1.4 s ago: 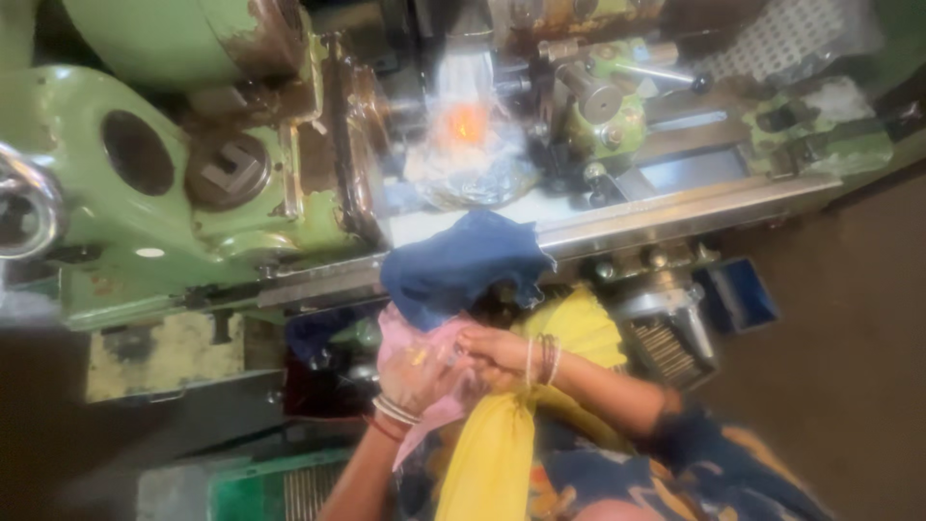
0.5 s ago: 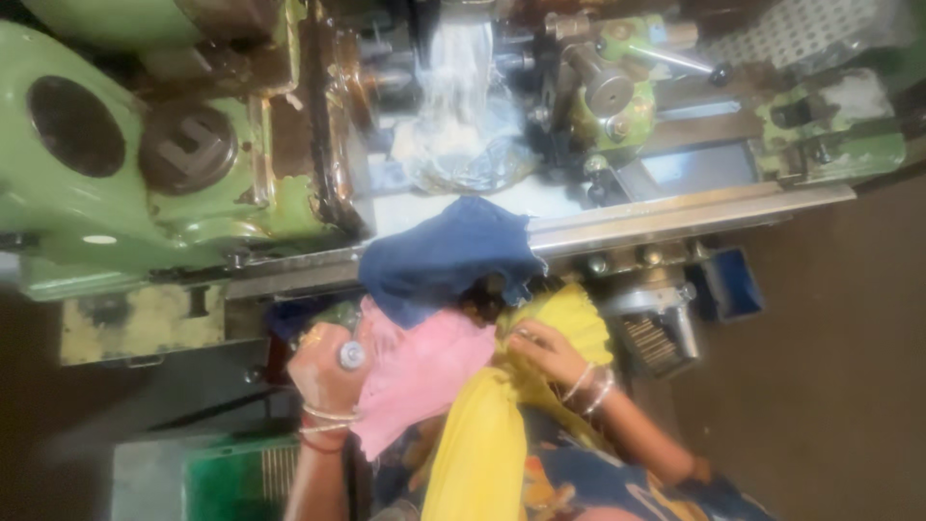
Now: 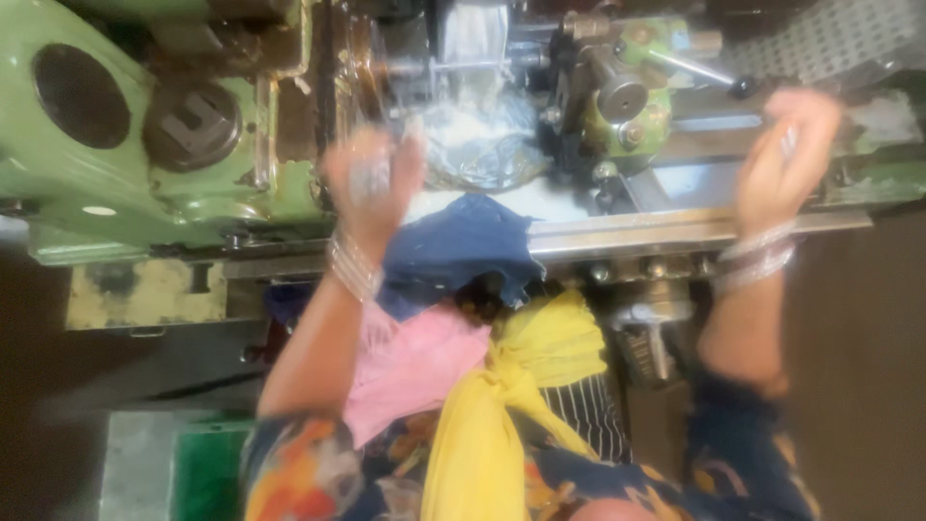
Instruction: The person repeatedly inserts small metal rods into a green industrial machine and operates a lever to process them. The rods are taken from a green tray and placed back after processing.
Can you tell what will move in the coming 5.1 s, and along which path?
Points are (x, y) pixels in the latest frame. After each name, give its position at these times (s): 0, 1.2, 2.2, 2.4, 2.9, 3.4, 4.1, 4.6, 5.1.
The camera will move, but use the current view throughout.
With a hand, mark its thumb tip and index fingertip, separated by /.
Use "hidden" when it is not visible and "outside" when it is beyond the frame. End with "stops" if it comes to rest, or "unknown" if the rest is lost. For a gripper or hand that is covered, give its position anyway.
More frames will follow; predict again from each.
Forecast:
slim steel rod: hidden (449, 79) (448, 78) (446, 78) (495, 71) (486, 75) (488, 65) (466, 66) (466, 66)
slim steel rod: (470, 64) (470, 64) (498, 69) (496, 70) hidden hidden hidden hidden hidden
round metal clamp collar: (373, 177) (460, 57) (457, 55) (455, 54) (446, 57) (439, 72) (439, 71) (432, 64) hidden
round metal clamp collar: (431, 67) hidden hidden hidden hidden hidden hidden hidden (236, 331)
left hand: (422, 132)/(412, 166) (468, 45)/(470, 54) (461, 38)/(469, 54) (459, 37)/(465, 54) (451, 32)/(461, 46) (439, 55)/(456, 55) (446, 42)/(456, 48) (535, 69)/(525, 55) (240, 319)/(233, 325)
right hand: (786, 129)/(778, 121) (739, 85)/(739, 71) (744, 75)/(743, 74) (744, 79)/(742, 75) (730, 90)/(732, 91) (745, 84)/(741, 75) (799, 126)/(808, 71) (716, 248)/(720, 237) (553, 321)/(548, 308)

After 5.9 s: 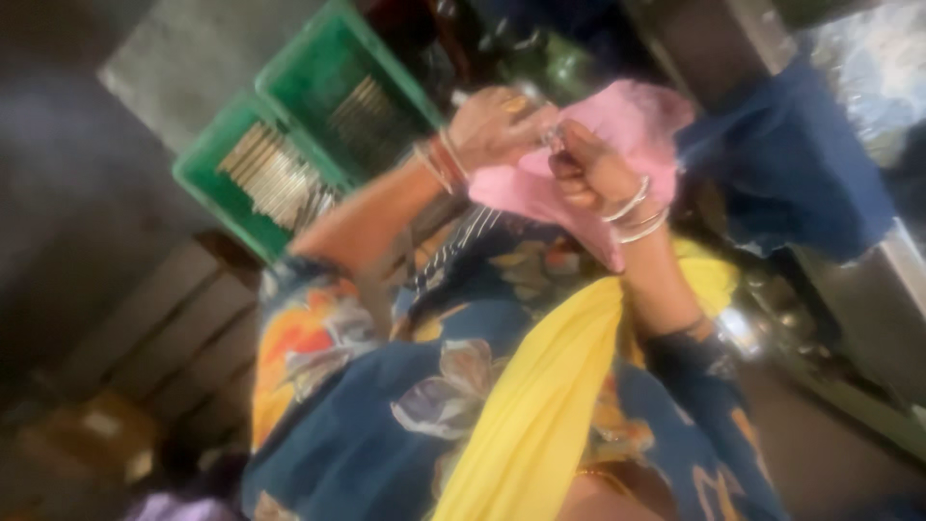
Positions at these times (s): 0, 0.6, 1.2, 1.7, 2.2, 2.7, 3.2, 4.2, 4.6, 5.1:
slim steel rod: hidden hidden hidden hidden hidden hidden (585, 183) hidden hidden outside
round metal clamp collar: (554, 139) (601, 109) (567, 130) (594, 130) (621, 130) (649, 129) (646, 139) (625, 157) (621, 143) (806, 52)
left hand: (542, 142)/(542, 110) (489, 147)/(482, 142) (289, 206)/(280, 201) (323, 204)/(301, 192) unknown
right hand: (564, 131)/(560, 154) (610, 135)/(608, 132) (578, 149)/(581, 149) (557, 150)/(551, 158) (553, 126)/(545, 127) (649, 151)/(638, 156) (663, 160)/(651, 157) (644, 212)/(632, 234) (706, 272)/(704, 267) outside

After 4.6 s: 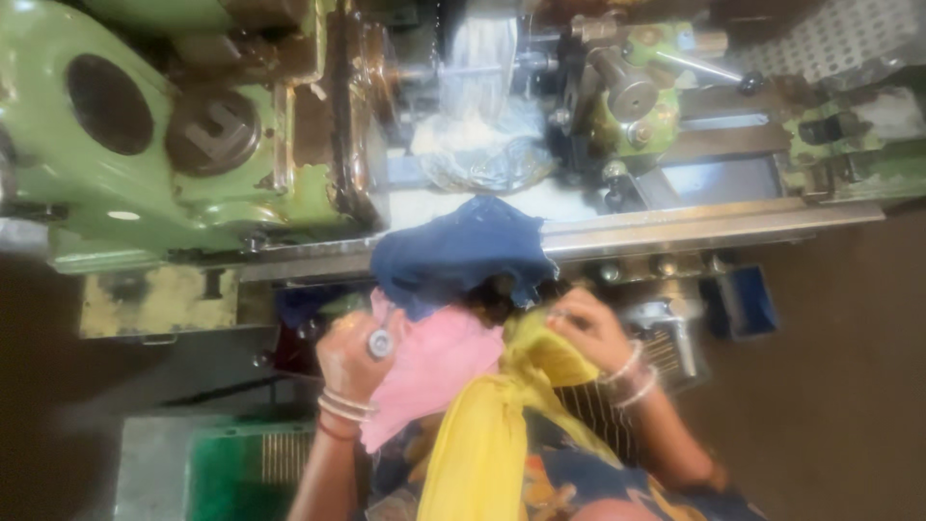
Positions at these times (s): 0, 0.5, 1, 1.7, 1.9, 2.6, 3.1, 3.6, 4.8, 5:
slim steel rod: (475, 69) (475, 69) (475, 69) (520, 88) (522, 91) (518, 89) (516, 89) hidden hidden hidden
slim steel rod: hidden (498, 87) (455, 85) (454, 81) (454, 80) (453, 82) (454, 80) (502, 83) (480, 69) (480, 69)
round metal clamp collar: (379, 344) (430, 184) (468, 64) (465, 57) (464, 57) (461, 59) (463, 58) (452, 73) (440, 72) (440, 72)
left hand: (401, 313)/(377, 341) (485, 7)/(487, 24) (470, 46)/(477, 64) (468, 40)/(479, 56) (468, 43)/(479, 58) (465, 42)/(477, 59) (472, 42)/(481, 57) (452, 46)/(466, 54) (526, 109)/(493, 97) (530, 86)/(525, 81)
right hand: (548, 320)/(546, 316) (765, 45)/(761, 29) (745, 83)/(745, 70) (752, 81)/(750, 66) (753, 81)/(750, 68) (752, 85)/(751, 70) (752, 87)/(751, 72) (739, 98)/(738, 89) (925, 203)/outside (743, 248)/(760, 228)

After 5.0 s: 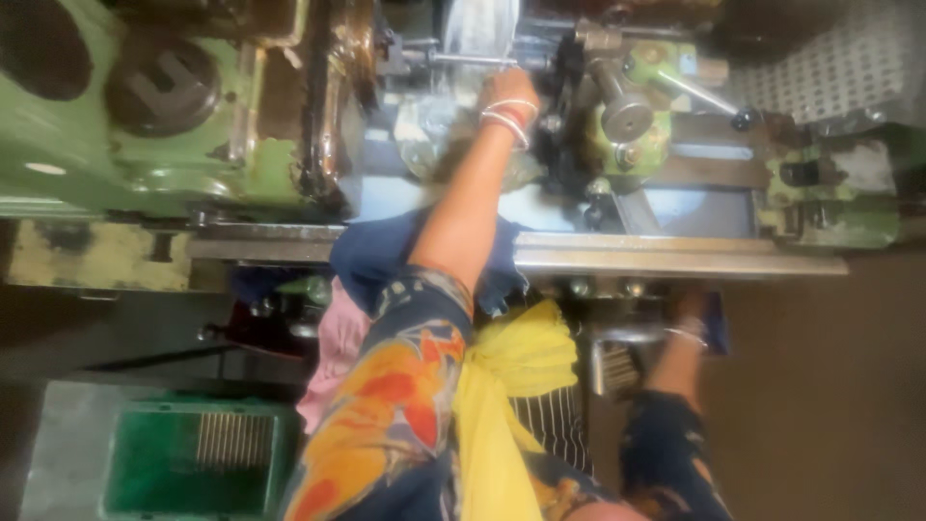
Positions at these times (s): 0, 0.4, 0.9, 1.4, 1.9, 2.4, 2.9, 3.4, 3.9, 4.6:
slim steel rod: hidden hidden (265, 373) (256, 369) (300, 364) (306, 353) (294, 356) (139, 426) hidden hidden
round metal clamp collar: hidden hidden (223, 338) (213, 330) (251, 322) (265, 314) (251, 318) (67, 415) (233, 353) (284, 353)
small metal measuring gauge: hidden hidden hidden (292, 183) (308, 348) (330, 367) (328, 356) (393, 264) (259, 74) hidden
left hand: (525, 84)/(520, 77) (332, 201)/(302, 192) (232, 344)/(246, 344) (215, 343)/(238, 334) (238, 334)/(272, 323) (255, 341)/(296, 318) (243, 333)/(274, 330) (84, 406)/(112, 408) (246, 351)/(239, 353) (292, 358)/(266, 349)
right hand: (709, 276)/(728, 259) (732, 330)/(743, 324) (284, 159)/(260, 97) (276, 184)/(272, 186) (314, 333)/(291, 326) (331, 369)/(308, 367) (331, 346)/(317, 342) (383, 257)/(376, 249) (261, 72)/(254, 32) (305, 345)/(303, 356)

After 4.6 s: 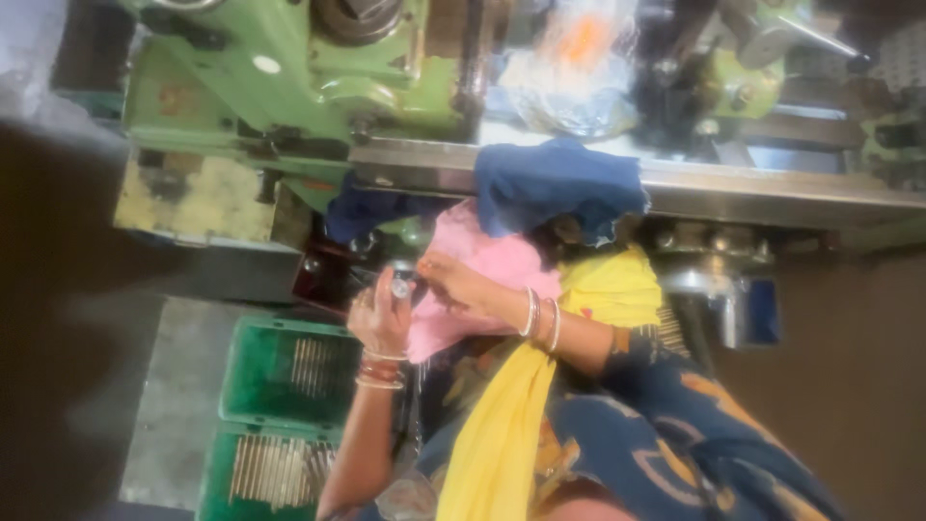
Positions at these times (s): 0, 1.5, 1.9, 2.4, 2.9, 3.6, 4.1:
round metal clamp collar: (402, 275) (441, 244) (443, 245) (451, 252) (500, 227) (536, 224) (540, 252)
left hand: (409, 280)/(390, 267) (331, 494)/(315, 500) (342, 480)/(327, 483) (260, 465)/(258, 466) (443, 239)/(446, 228) (514, 237)/(515, 221) (527, 273)/(520, 250)
right hand: (419, 270)/(416, 280) (496, 233)/(492, 228) (492, 235)/(491, 244) (470, 253)/(472, 263) (502, 245)/(496, 247) (536, 235)/(530, 240) (524, 262)/(515, 272)

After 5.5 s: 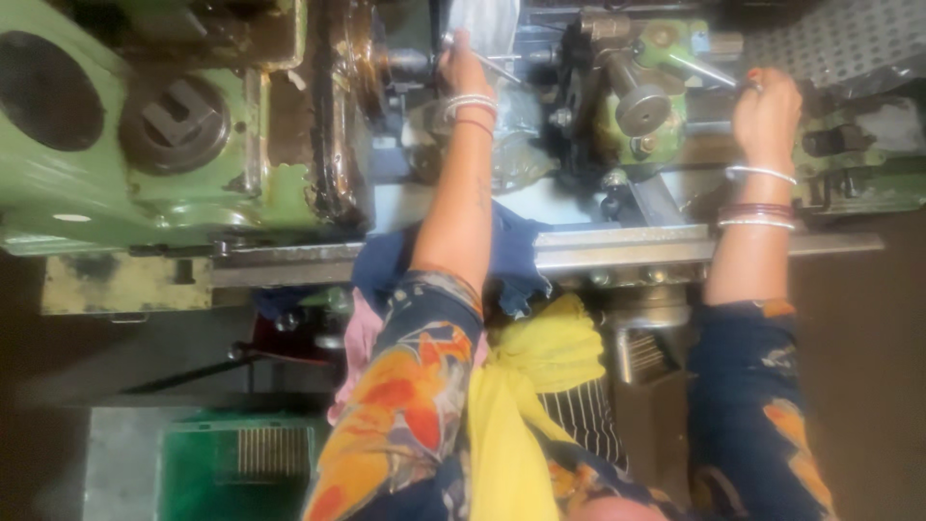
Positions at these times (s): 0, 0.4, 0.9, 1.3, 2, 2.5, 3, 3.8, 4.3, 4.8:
slim steel rod: (505, 56) hidden hidden hidden hidden hidden hidden hidden (324, 422) hidden
slim steel rod: (502, 71) (504, 78) (499, 67) (493, 59) (477, 53) (477, 53) hidden hidden hidden hidden
round metal clamp collar: (449, 42) (451, 58) (439, 58) (437, 60) (431, 53) (431, 53) hidden hidden hidden hidden
round metal clamp collar: hidden hidden hidden hidden hidden (171, 267) (341, 353) (364, 339) (412, 282) (423, 290)
left hand: (457, 12)/(467, 32) (454, 30)/(458, 55) (441, 33)/(460, 40) (432, 30)/(448, 28) (528, 70)/(520, 67) (201, 264)/(177, 258) (334, 365)/(315, 356) (351, 375)/(332, 354) (329, 416)/(325, 406) (287, 448)/(265, 443)
right hand: (753, 88)/(746, 78) (759, 89)/(757, 74) (765, 81)/(760, 67) (735, 114)/(744, 100) (739, 240)/(745, 230) (588, 314)/(590, 300) (340, 370)/(338, 362) (373, 339)/(377, 343) (412, 297)/(413, 295) (423, 297)/(426, 296)

